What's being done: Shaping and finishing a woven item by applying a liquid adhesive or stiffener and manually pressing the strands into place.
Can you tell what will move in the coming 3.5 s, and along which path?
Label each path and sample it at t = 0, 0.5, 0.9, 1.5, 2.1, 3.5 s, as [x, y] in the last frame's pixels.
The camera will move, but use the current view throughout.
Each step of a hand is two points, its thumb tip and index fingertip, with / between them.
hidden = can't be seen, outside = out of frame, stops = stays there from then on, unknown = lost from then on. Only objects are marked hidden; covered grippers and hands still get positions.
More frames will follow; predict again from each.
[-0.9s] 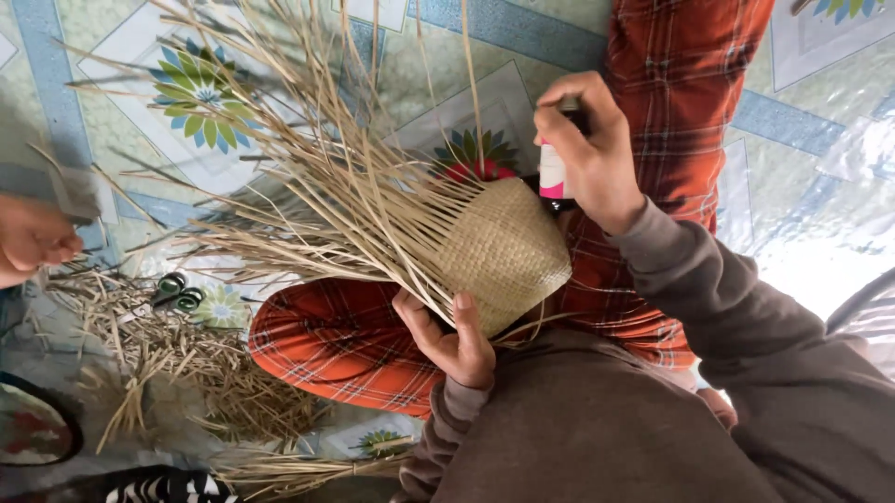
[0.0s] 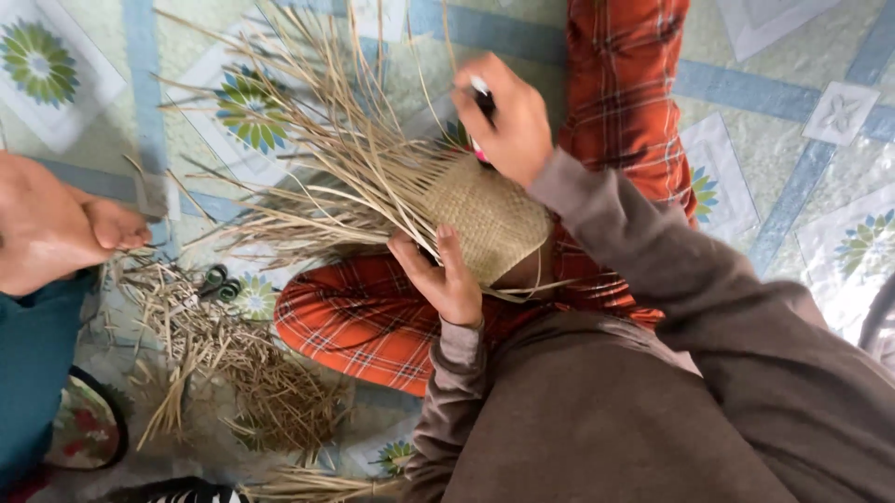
partly woven straw basket: [473, 217] [475, 223] [468, 211] [455, 209] [465, 200] [469, 219]
small dark bottle with white cap and pink-white label: [484, 123] [468, 129] [523, 219] [504, 245] [482, 241] [548, 43]
left hand: [450, 231]/[438, 235] [452, 228]/[440, 234] [449, 229]/[443, 243] [415, 247]/[444, 251] [436, 232]/[432, 209] [402, 224]/[407, 198]
right hand: [457, 94]/[463, 84] [440, 103]/[441, 97] [495, 190]/[500, 190] [465, 230]/[470, 226] [451, 225]/[448, 218] [484, 185]/[476, 179]

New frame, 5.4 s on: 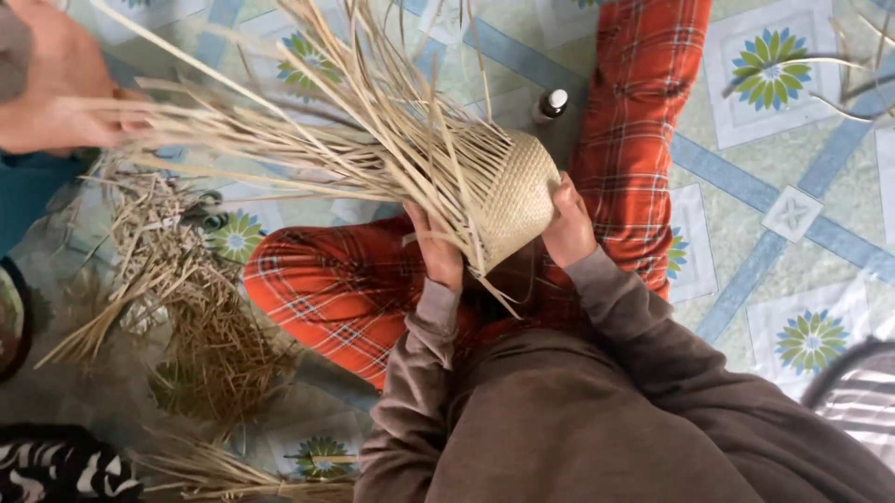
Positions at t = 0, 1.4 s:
partly woven straw basket: [492, 193] [473, 182]
left hand: [429, 206]/[406, 191] [326, 69]/[315, 58]
right hand: [570, 183]/[545, 185] [550, 185]/[546, 158]

